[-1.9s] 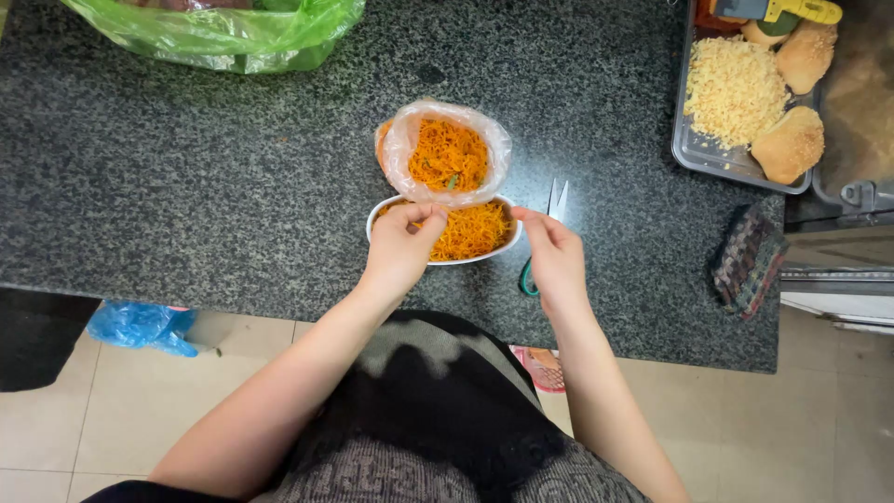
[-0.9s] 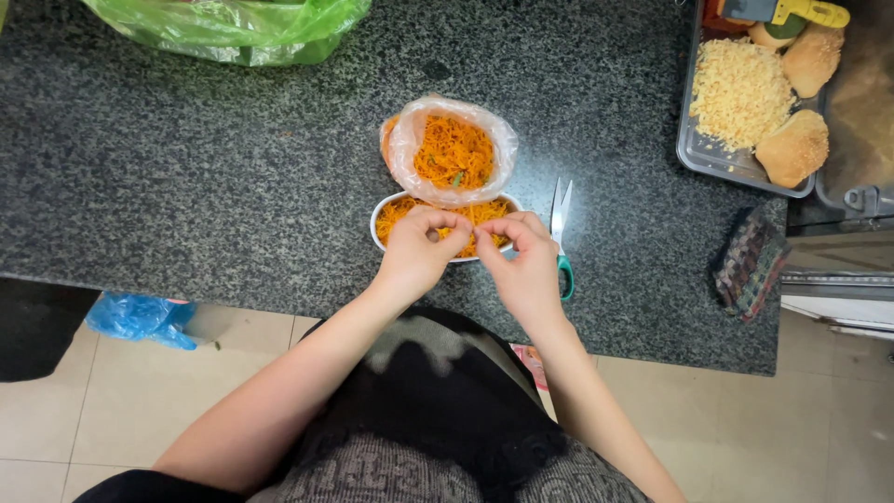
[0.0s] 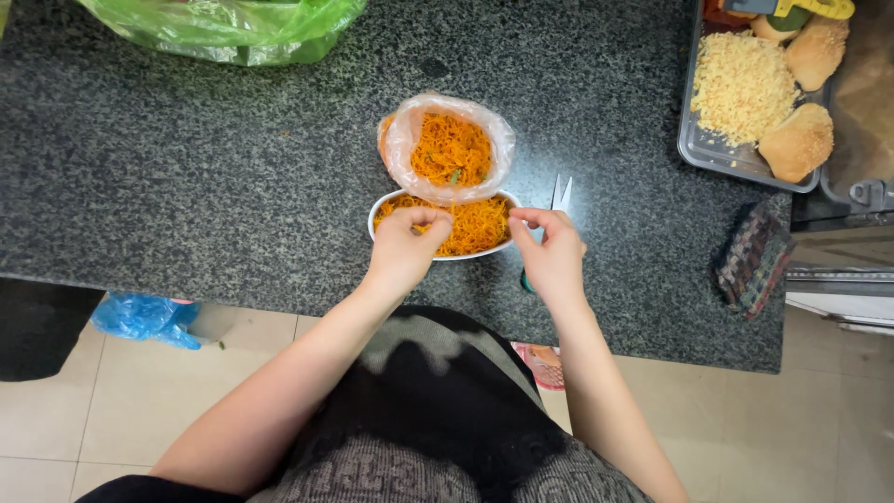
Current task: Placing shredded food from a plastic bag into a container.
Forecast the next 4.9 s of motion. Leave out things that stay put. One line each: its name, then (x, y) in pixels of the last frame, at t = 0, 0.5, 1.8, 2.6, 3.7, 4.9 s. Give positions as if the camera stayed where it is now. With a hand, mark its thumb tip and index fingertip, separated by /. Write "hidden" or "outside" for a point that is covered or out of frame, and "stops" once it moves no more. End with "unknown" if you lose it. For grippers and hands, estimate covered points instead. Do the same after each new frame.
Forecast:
small clump of orange shredded food: hidden hidden hidden (475, 171) (428, 247) (431, 239)
left hand: (448, 229)/(449, 225) (411, 234)/(401, 233) (382, 237)/(375, 205) (465, 189)/(461, 172) (426, 255)/(422, 252) (418, 252)/(422, 245)
right hand: (515, 223)/(514, 217) (508, 228)/(518, 216) (470, 183)/(480, 179) (486, 183)/(488, 188) (436, 256)/(433, 243) (452, 239)/(448, 234)

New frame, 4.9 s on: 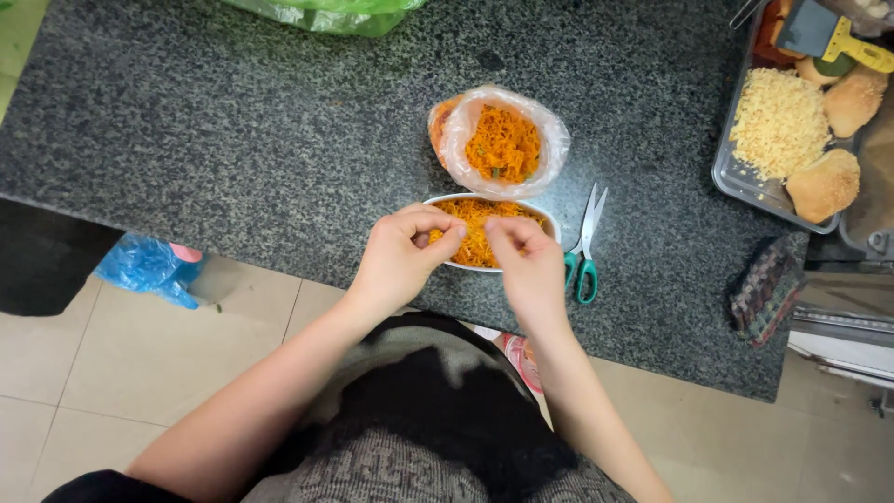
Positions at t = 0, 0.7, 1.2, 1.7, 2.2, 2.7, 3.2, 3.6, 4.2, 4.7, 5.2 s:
small clump of orange shredded food: (469, 225) (472, 231) (467, 231) (472, 230) (473, 230) (447, 218) (451, 221) (456, 224) (463, 227) (459, 233) (461, 224)
left hand: (457, 236)/(461, 230) (459, 237)/(462, 233) (459, 240)/(455, 235) (463, 240)/(459, 233) (470, 243)/(460, 238) (440, 222)/(434, 220) (443, 228)/(441, 225) (451, 228)/(451, 224) (456, 232)/(456, 226) stops
right hand: (489, 228)/(485, 222) (477, 236)/(475, 229) (474, 239)/(472, 230) (480, 233)/(475, 224) (480, 236)/(476, 230) (488, 221)/(492, 217) (464, 233)/(462, 226) (465, 239)/(456, 236) (470, 240)/(465, 238) (462, 240)/(459, 239) (476, 232)/(473, 231)

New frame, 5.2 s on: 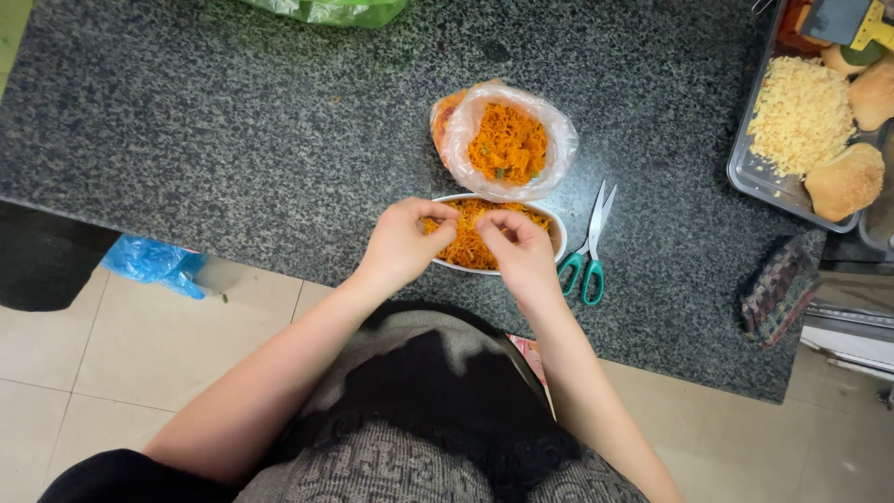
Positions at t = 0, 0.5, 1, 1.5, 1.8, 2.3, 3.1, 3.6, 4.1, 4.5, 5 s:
chunk of orange shredded food: hidden hidden hidden hidden hidden hidden (536, 124) (532, 141) (476, 196) (471, 210) (459, 208)
left hand: (453, 229)/(452, 219) (463, 234)/(461, 231) (443, 227)/(439, 219) (437, 216)/(438, 218) (430, 229)/(436, 218) (437, 235)/(443, 224) (526, 147)/(521, 132) (516, 159)/(519, 155) (471, 213)/(462, 203) (468, 229)/(457, 221) (456, 224)/(447, 215)
right hand: (478, 226)/(475, 225) (471, 229)/(469, 229) (480, 231)/(490, 228) (485, 224)/(483, 224) (511, 198)/(515, 196) (498, 156)/(507, 145) (545, 132)/(539, 133) (534, 154)/(532, 146) (483, 209)/(485, 198) (481, 219)/(481, 219) (489, 227)/(496, 222)

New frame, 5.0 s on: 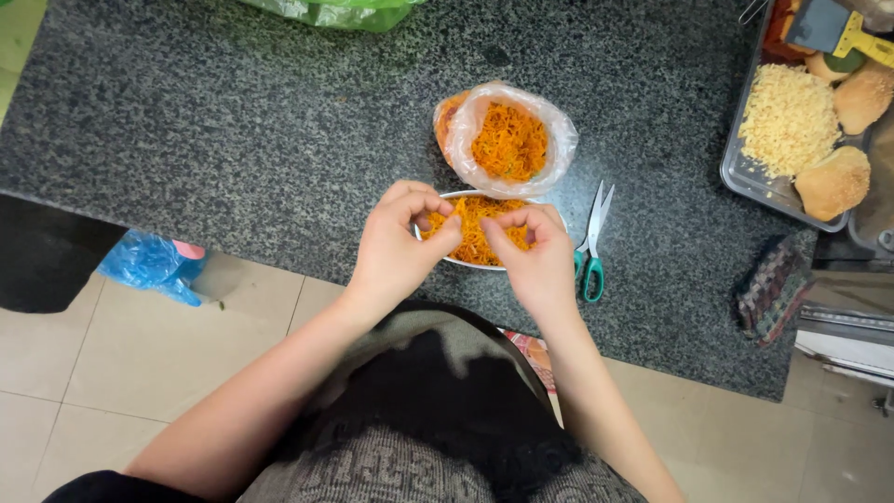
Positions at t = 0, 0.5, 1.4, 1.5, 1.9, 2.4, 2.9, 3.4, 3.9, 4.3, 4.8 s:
chunk of orange shredded food: (460, 210) (469, 219) (464, 208) (460, 203) (448, 196) (462, 212) (442, 196) (458, 211) (468, 219) (493, 209) (528, 204)
left hand: (458, 225)/(449, 217) (464, 232)/(456, 221) (458, 213)/(462, 214) (452, 207)/(455, 213) (443, 203)/(447, 204) (460, 227)/(452, 218) (430, 208)/(436, 205) (449, 218)/(452, 212) (457, 224)/(463, 219) (456, 225)/(463, 220) (500, 154)/(486, 151)
right hand: (489, 229)/(496, 225) (476, 225)/(478, 217) (475, 224)/(470, 226) (478, 226)/(473, 228) (484, 228)/(498, 227) (470, 220)/(471, 213) (487, 231)/(488, 225) (469, 225)/(470, 211) (483, 226)/(479, 222) (505, 221)/(498, 215) (534, 214)/(529, 210)

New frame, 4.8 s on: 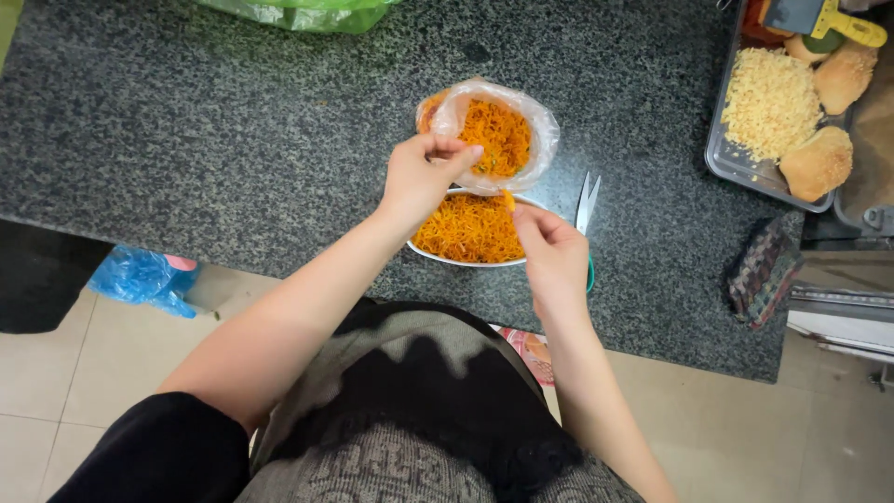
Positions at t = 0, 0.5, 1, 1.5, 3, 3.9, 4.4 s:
chunk of orange shredded food: (508, 203) (476, 201) (460, 203) (461, 203) (460, 218) (455, 213) (470, 212)
left hand: (479, 154)/(467, 151) (471, 220)/(467, 214) (453, 213)/(458, 206) (455, 217)/(457, 210) (453, 231)/(451, 227) (446, 224)/(449, 213) (460, 232)/(457, 225)
right hand: (515, 212)/(510, 208) (483, 215)/(482, 207) (501, 206)/(496, 204) (465, 223)/(468, 216) (465, 228)/(466, 226) (460, 225)/(462, 218) (486, 216)/(485, 215)

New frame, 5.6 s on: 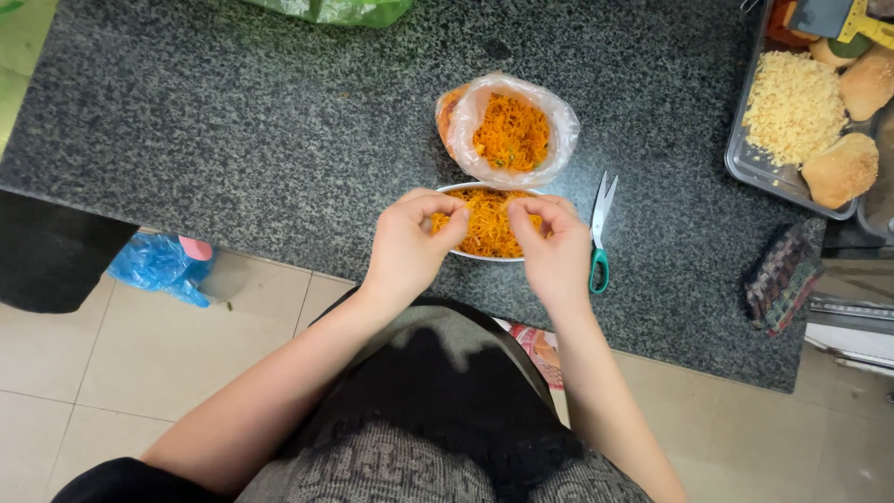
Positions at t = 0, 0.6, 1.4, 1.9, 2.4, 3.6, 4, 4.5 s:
left hand: (462, 218)/(464, 214) (466, 221)/(468, 210) (473, 231)/(470, 228) (475, 225)/(475, 221) (474, 226)/(472, 224) (478, 229)/(475, 225) (480, 224)/(478, 224) (458, 217)/(460, 216)
right hand: (512, 212)/(512, 209) (497, 215)/(494, 200) (485, 221)/(486, 216) (489, 221)/(489, 216) (487, 223)/(486, 216) (490, 223)/(489, 219) (488, 220)/(484, 222) (504, 213)/(497, 215)

